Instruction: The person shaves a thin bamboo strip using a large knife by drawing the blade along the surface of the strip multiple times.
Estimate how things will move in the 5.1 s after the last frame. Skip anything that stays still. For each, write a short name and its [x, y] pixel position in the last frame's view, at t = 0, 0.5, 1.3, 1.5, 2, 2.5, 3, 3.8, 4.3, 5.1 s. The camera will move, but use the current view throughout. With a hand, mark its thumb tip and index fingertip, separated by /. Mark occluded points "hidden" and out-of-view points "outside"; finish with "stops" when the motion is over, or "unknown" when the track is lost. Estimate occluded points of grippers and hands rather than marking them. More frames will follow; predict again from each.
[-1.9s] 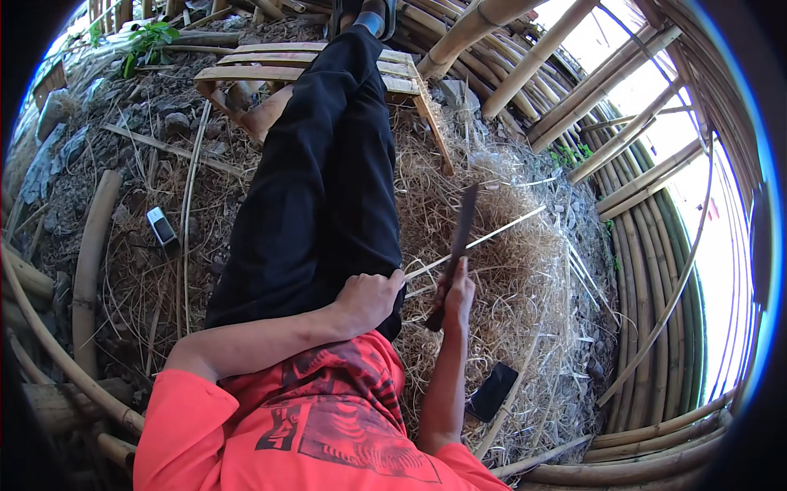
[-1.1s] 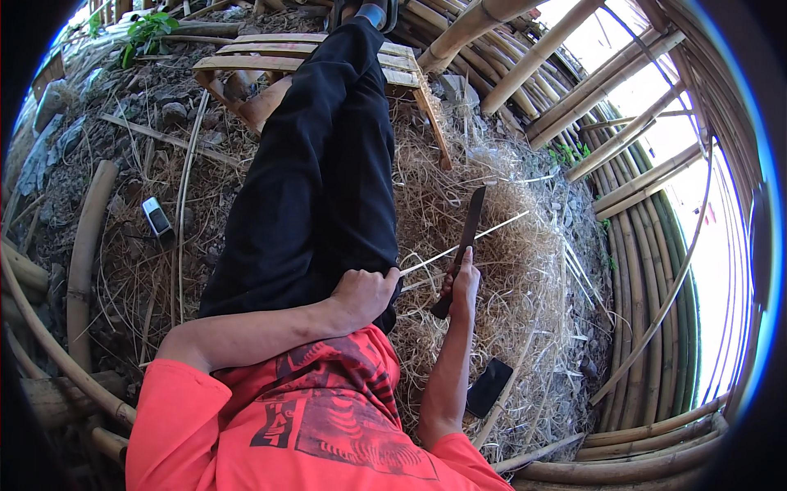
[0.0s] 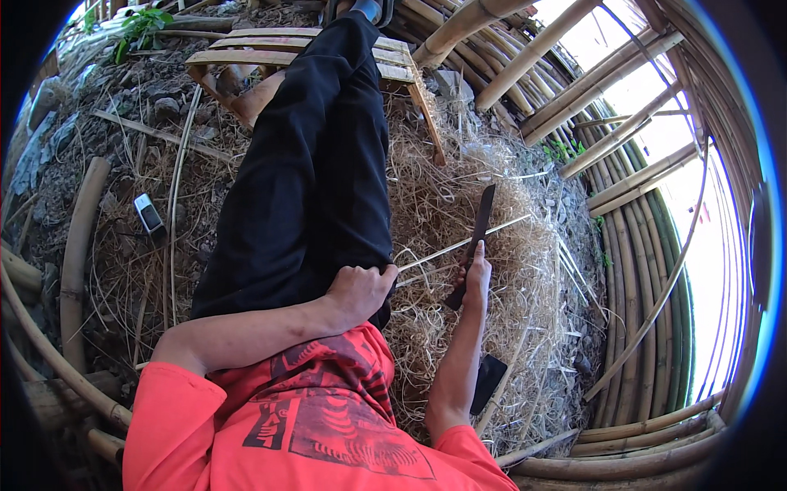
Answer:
large knife with dark handle: [477, 238] [449, 242] [429, 243] [462, 236] [428, 245] [421, 245] [419, 244] [417, 246] [417, 246] [435, 249]
thin bamboo strip: [414, 264] [416, 261] [414, 264] [418, 261] [414, 266] [407, 266] [405, 265] [404, 267] [403, 267] [389, 278]
left hand: [383, 278]/[387, 270] [381, 277]/[383, 272] [381, 273]/[385, 270] [383, 276]/[387, 272] [383, 276]/[386, 272] [382, 275]/[385, 271] [382, 276]/[385, 270] [386, 274]/[384, 272] [385, 274]/[382, 273] [361, 289]/[359, 284]
right hand: [485, 238]/[467, 259] [459, 248]/[441, 273] [438, 257]/[416, 283] [470, 241]/[450, 266] [439, 255]/[420, 282] [431, 257]/[410, 283] [427, 254]/[407, 282] [433, 256]/[409, 283] [430, 257]/[405, 285] [422, 258]/[418, 285]

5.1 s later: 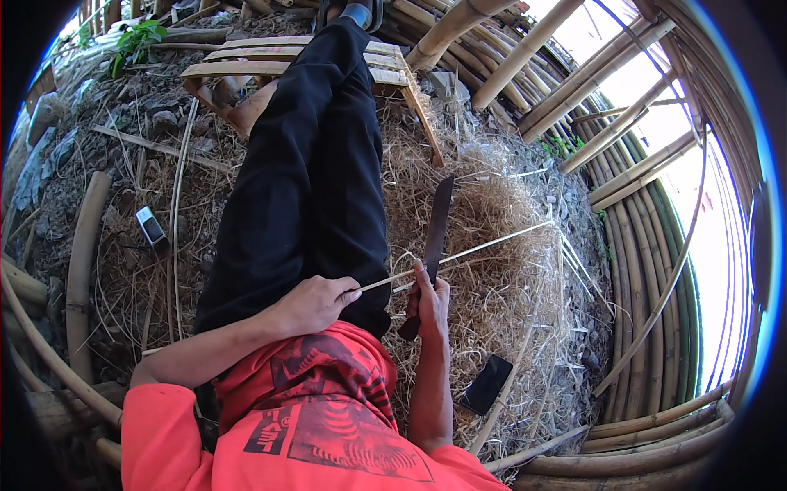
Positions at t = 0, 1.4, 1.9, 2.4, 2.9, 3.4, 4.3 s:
large knife with dark handle: [433, 250] [442, 303] [416, 337] [385, 318] [456, 281] [455, 244] [412, 210]
thin bamboo strip: [387, 281] [363, 174] [326, 159] [320, 163] [366, 178] [335, 276] [264, 306]
left hand: [359, 293]/[358, 288] [307, 226]/[312, 228] [275, 217]/[281, 220] [278, 222]/[281, 229] [300, 239]/[298, 242] [313, 279]/[311, 277] outside
right hand: [420, 260]/[417, 287] [418, 330]/[427, 324] [411, 329]/[413, 320] [403, 329]/[404, 321] [422, 297]/[422, 292] [422, 244]/[428, 246] [387, 245]/[392, 248]

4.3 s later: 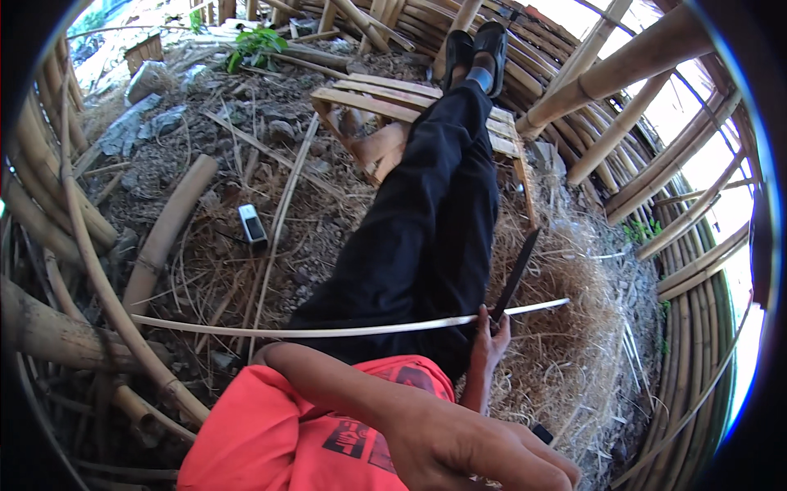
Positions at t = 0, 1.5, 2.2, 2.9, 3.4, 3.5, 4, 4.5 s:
large knife with dark handle: [513, 280] [547, 275] [466, 290] [568, 281] [482, 306] [525, 295] [581, 304] [484, 325]
thin bamboo strip: [357, 331] [478, 303] [504, 297] [484, 314] [511, 306] [492, 313] [482, 331] [476, 330]
left hand: outside [451, 317]/[448, 304] [460, 319]/[462, 309] [441, 335]/[445, 320] [451, 334]/[453, 321] [444, 338]/[447, 324] [446, 343]/[449, 335] [450, 341]/[455, 327]
right hand: [484, 306]/[487, 309] [509, 302]/[513, 299] [495, 323]/[501, 320] [568, 313]/[567, 315] [512, 331]/[516, 324] [535, 327]/[536, 324] [577, 333]/[573, 338] [506, 346]/[511, 338]

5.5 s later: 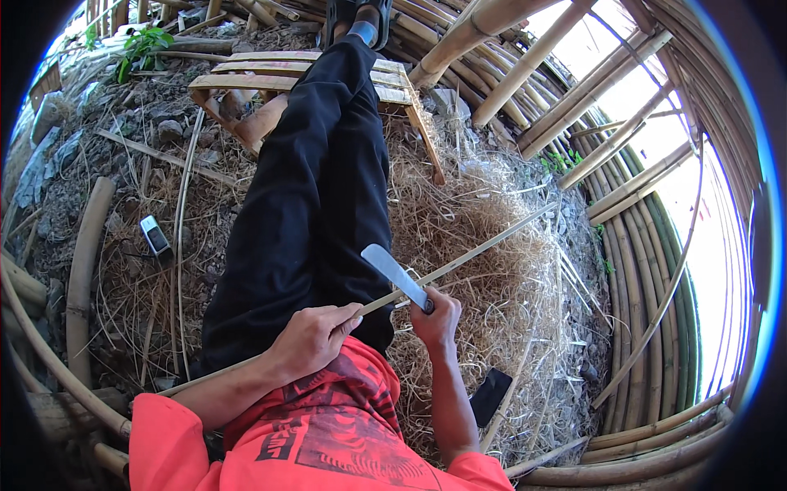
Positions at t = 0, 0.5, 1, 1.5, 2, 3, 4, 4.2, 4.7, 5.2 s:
large knife with dark handle: [401, 279] [521, 258] [469, 281] [429, 269] [429, 267] [436, 250] [347, 294] [358, 282] [509, 216] [381, 266]
thin bamboo strip: [381, 302] [388, 306] [381, 310] [328, 313] [334, 311] [347, 296] [425, 261] [432, 250] [414, 268] [426, 256]
left hand: [357, 319]/[361, 302] [356, 327]/[360, 310] [363, 322]/[364, 306] outside outside [328, 316]/[317, 314] [349, 299]/[353, 304] [361, 292]/[366, 294] [345, 306]/[334, 324] [348, 299]/[340, 320]
right hand: [417, 290]/[419, 291] [506, 266]/[500, 278] [446, 275]/[433, 276] [411, 264]/[401, 261] [409, 266]/[400, 264] [410, 257]/[394, 243] [368, 309]/[399, 302] [378, 302]/[414, 292] [500, 241]/[494, 260] [389, 303]/[397, 307]

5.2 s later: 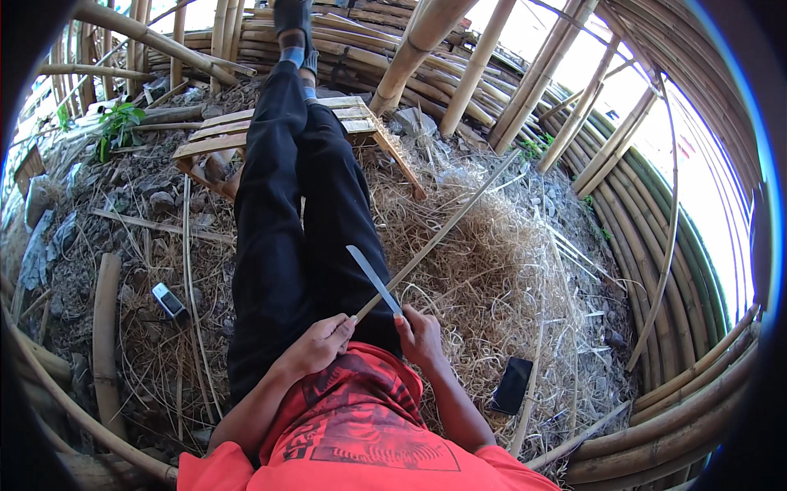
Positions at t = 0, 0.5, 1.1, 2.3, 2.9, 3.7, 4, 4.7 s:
large knife with dark handle: [378, 284] [375, 293] [384, 291] [398, 311] [400, 296] [361, 297] [358, 299] [381, 267]
thin bamboo strip: [412, 264] [401, 257] [389, 262] [384, 258] [408, 265] [403, 260] [402, 259] [396, 246]
left hand: [353, 317]/[351, 337] [344, 315]/[342, 333] [339, 313]/[336, 331] [340, 317]/[336, 332] [347, 328]/[351, 328] [344, 312]/[346, 336] [340, 311]/[340, 335] [338, 302]/[330, 326]
right hand: [392, 314]/[401, 317] [387, 324]/[393, 333] [395, 319]/[397, 335] [397, 319]/[401, 335] [406, 325]/[397, 329] [379, 317]/[405, 309] [375, 318]/[402, 311] [392, 284]/[416, 278]

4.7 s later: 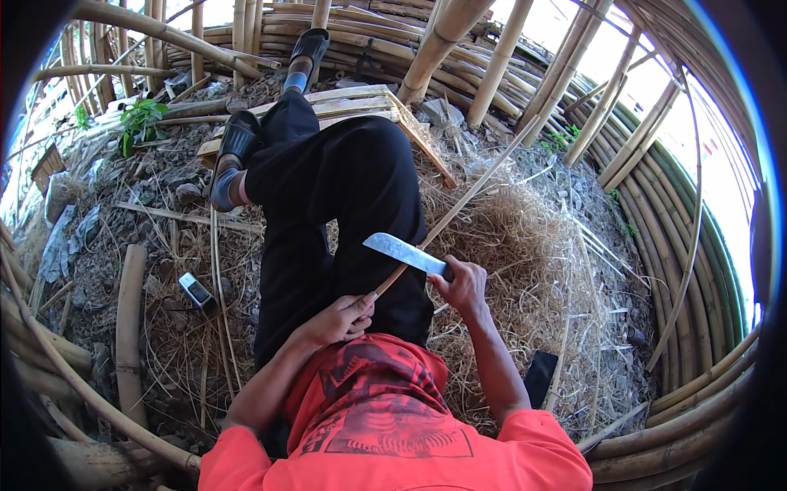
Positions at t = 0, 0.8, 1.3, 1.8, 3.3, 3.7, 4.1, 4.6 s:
large knife with dark handle: [413, 257] [476, 190] [506, 155] [552, 160] [402, 283] [432, 259] [570, 206] [504, 259]
thin bamboo strip: [430, 236] [428, 237] [428, 240] [426, 247] [464, 239] [456, 233] [460, 258] [464, 250]
left hand: [371, 291]/[363, 315] [373, 288]/[362, 313] [373, 291]/[364, 316] [342, 309]/[329, 333] [399, 289]/[403, 305] [392, 288]/[389, 308] [371, 317]/[370, 337] [380, 308]/[379, 327]
right hand: [424, 274]/[448, 268] [479, 205]/[486, 212] [510, 173]/[513, 196] [540, 167]/[544, 190] [424, 295]/[455, 272] [450, 272]/[476, 250] [569, 219]/[556, 223] [490, 285]/[481, 273]

